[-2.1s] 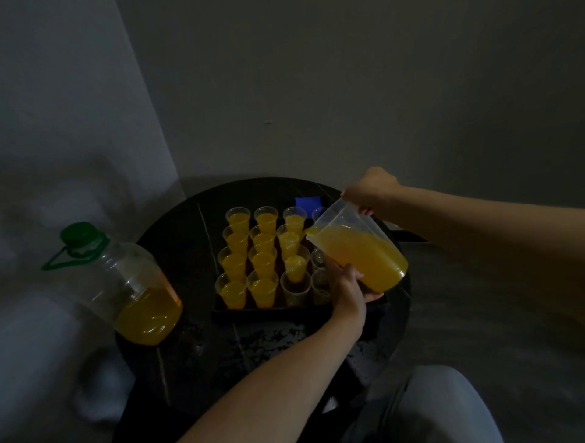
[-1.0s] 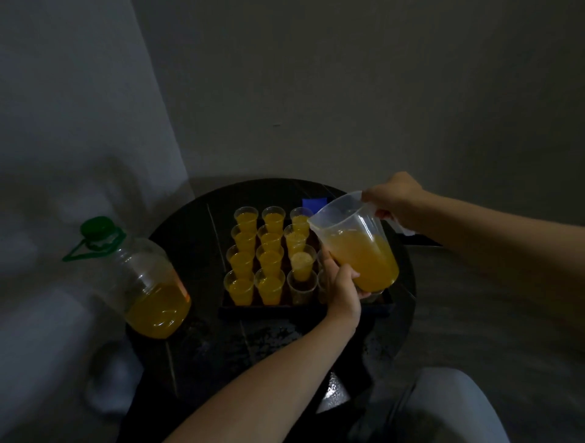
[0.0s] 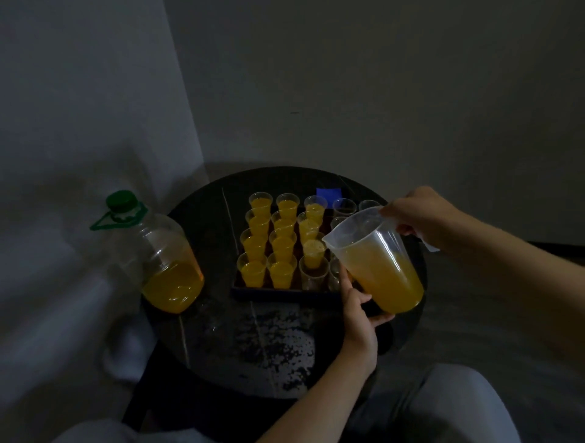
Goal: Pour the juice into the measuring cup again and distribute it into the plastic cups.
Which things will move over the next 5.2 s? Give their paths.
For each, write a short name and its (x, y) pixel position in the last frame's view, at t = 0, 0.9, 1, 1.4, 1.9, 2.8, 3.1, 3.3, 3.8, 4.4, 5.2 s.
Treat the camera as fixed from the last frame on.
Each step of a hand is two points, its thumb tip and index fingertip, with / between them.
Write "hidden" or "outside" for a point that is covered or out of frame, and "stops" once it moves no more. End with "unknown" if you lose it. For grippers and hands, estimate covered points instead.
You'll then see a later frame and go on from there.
clear plastic measuring cup: (376, 259) (381, 267) (380, 267) (381, 269) (382, 272) (389, 274) (388, 274) (387, 273) (389, 275) (381, 263) (396, 207)
left hand: (370, 288)/(347, 256) (372, 298)/(352, 265) (370, 297)/(353, 265) (360, 291)/(358, 269) (365, 296)/(359, 272) (380, 302)/(362, 272) (374, 299)/(363, 273) (374, 300)/(364, 272) (372, 297)/(360, 273) (356, 296)/(353, 267) (363, 226)/(369, 213)
right hand: (377, 210)/(387, 218) (371, 214)/(382, 223) (372, 214)/(382, 223) (375, 216)/(381, 224) (376, 217)/(381, 228) (375, 220)/(387, 229) (369, 221)/(382, 229) (371, 220)/(382, 228) (373, 221)/(383, 228) (374, 218)/(386, 223) (400, 165)/(405, 180)

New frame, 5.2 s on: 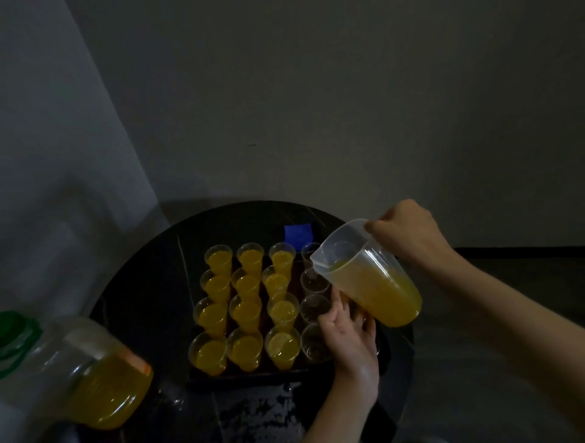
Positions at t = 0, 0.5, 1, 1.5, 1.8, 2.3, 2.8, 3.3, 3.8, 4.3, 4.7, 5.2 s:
clear plastic measuring cup: (368, 273) (367, 253) (367, 251) (368, 252) (369, 250) (372, 250) (371, 253) (371, 255) (371, 253) (368, 248) (369, 247) (375, 271)
left hand: (332, 300)/(339, 276) (338, 272)/(342, 254) (340, 267)/(346, 250) (340, 267)/(348, 250) (342, 264)/(350, 249) (343, 264)/(350, 248) (344, 266)/(353, 249) (344, 267)/(351, 252) (344, 265)/(351, 250) (341, 260)/(348, 244) (341, 262)/(345, 246) (344, 286)/(351, 266)
right hand: (368, 223)/(375, 241) (366, 206)/(373, 214) (364, 204)/(367, 211) (358, 202)/(362, 207) (358, 199)/(363, 207) (360, 199)/(364, 205) (360, 203)/(366, 206) (356, 204)/(361, 209) (355, 202)/(360, 206) (362, 200)/(367, 204) (372, 199)/(378, 204) (371, 215)/(379, 224)

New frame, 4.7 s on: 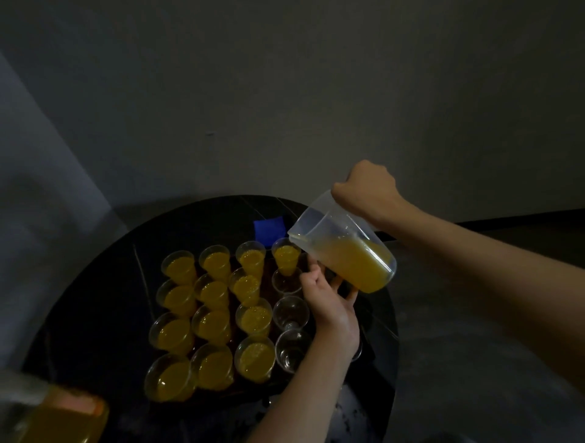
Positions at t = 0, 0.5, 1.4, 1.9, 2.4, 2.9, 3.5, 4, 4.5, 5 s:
clear plastic measuring cup: (344, 243) (352, 270) (361, 283) (359, 283) (357, 278) (355, 278) (354, 279) (354, 280) (358, 280) (351, 279)
left hand: (314, 263)/(318, 243) (319, 292)/(326, 266) (323, 304)/(338, 280) (322, 304)/(337, 280) (321, 302)/(337, 277) (322, 303)/(334, 275) (321, 302)/(334, 276) (321, 302)/(333, 276) (322, 300)/(335, 275) (313, 305)/(324, 276)
right hand: (343, 187)/(349, 193) (343, 207)/(353, 216) (333, 215)/(344, 224) (330, 213)/(340, 223) (329, 215)/(338, 223) (323, 212)/(337, 223) (321, 220)/(334, 227) (321, 222)/(333, 229) (327, 217)/(341, 226) (340, 211)/(353, 221)

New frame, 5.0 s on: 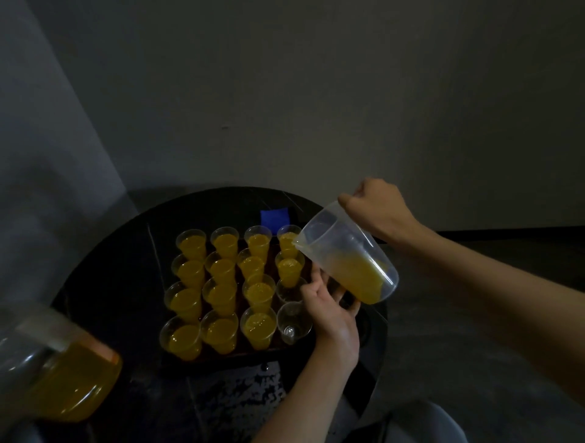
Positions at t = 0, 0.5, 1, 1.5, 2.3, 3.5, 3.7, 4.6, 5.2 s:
clear plastic measuring cup: (347, 254) (362, 280) (363, 299) (358, 301) (362, 301) (368, 298) (369, 301) (177, 244) (31, 240)
left hand: (313, 273)/(324, 252) (322, 299)/(335, 273) (326, 315)/(342, 289) (323, 316)/(341, 293) (328, 314)/(343, 290) (333, 313)/(350, 289) (331, 312)/(350, 288) (168, 271)/(181, 240) (25, 266)/(28, 259)
right hand: (342, 194)/(352, 205) (349, 213)/(357, 222) (345, 231)/(352, 238) (329, 233)/(342, 244) (330, 233)/(343, 243) (332, 231)/(345, 237) (332, 231)/(346, 237) (233, 159)/(236, 185) (92, 187)/(95, 189)

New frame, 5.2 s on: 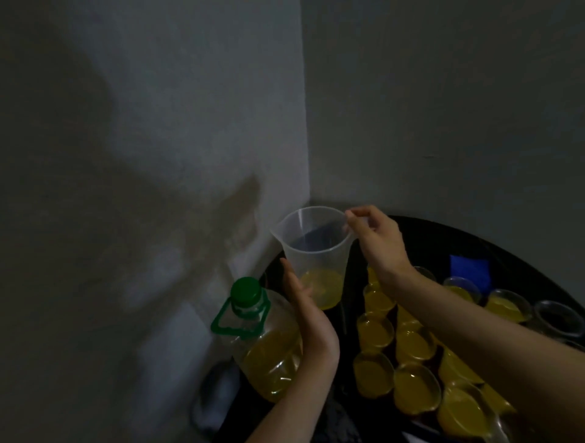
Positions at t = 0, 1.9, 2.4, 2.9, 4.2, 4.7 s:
clear plastic measuring cup: (317, 256) (302, 325) stops
green bottle cap: (246, 291) (246, 291) (246, 291) (251, 285) (244, 281) (308, 414)
right hand: (349, 212)/(344, 213) (338, 264)/(341, 231) (242, 308)/(252, 261) (229, 294)/(234, 270) (249, 299)/(228, 275) (295, 432)/(305, 386)

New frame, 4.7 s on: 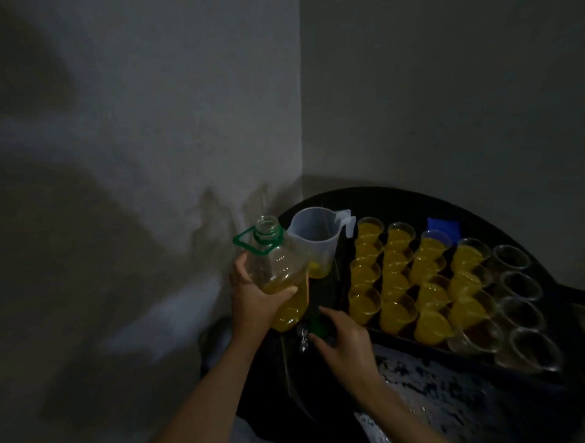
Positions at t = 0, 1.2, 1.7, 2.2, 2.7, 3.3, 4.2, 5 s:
large clear juice bottle with green handle: (278, 277) (275, 275) (272, 272) (266, 245) (257, 251) (255, 253) (248, 252) (248, 242)
green bottle cap: (319, 327) hidden (309, 348) stops
left hand: (297, 292)/(250, 253) (298, 297)/(227, 258) (268, 275)/(258, 256) (280, 273)/(227, 227) (280, 266)/(231, 217) (273, 263)/(239, 217) (264, 263)/(240, 214) (263, 260)/(245, 205)
right hand: (310, 339)/(316, 307) (301, 310)/(312, 276) (262, 259)/(258, 238) (300, 198)/(294, 182) (308, 190)/(305, 176) (322, 201)/(317, 192) (325, 217)/(311, 210) (330, 222)/(314, 208)

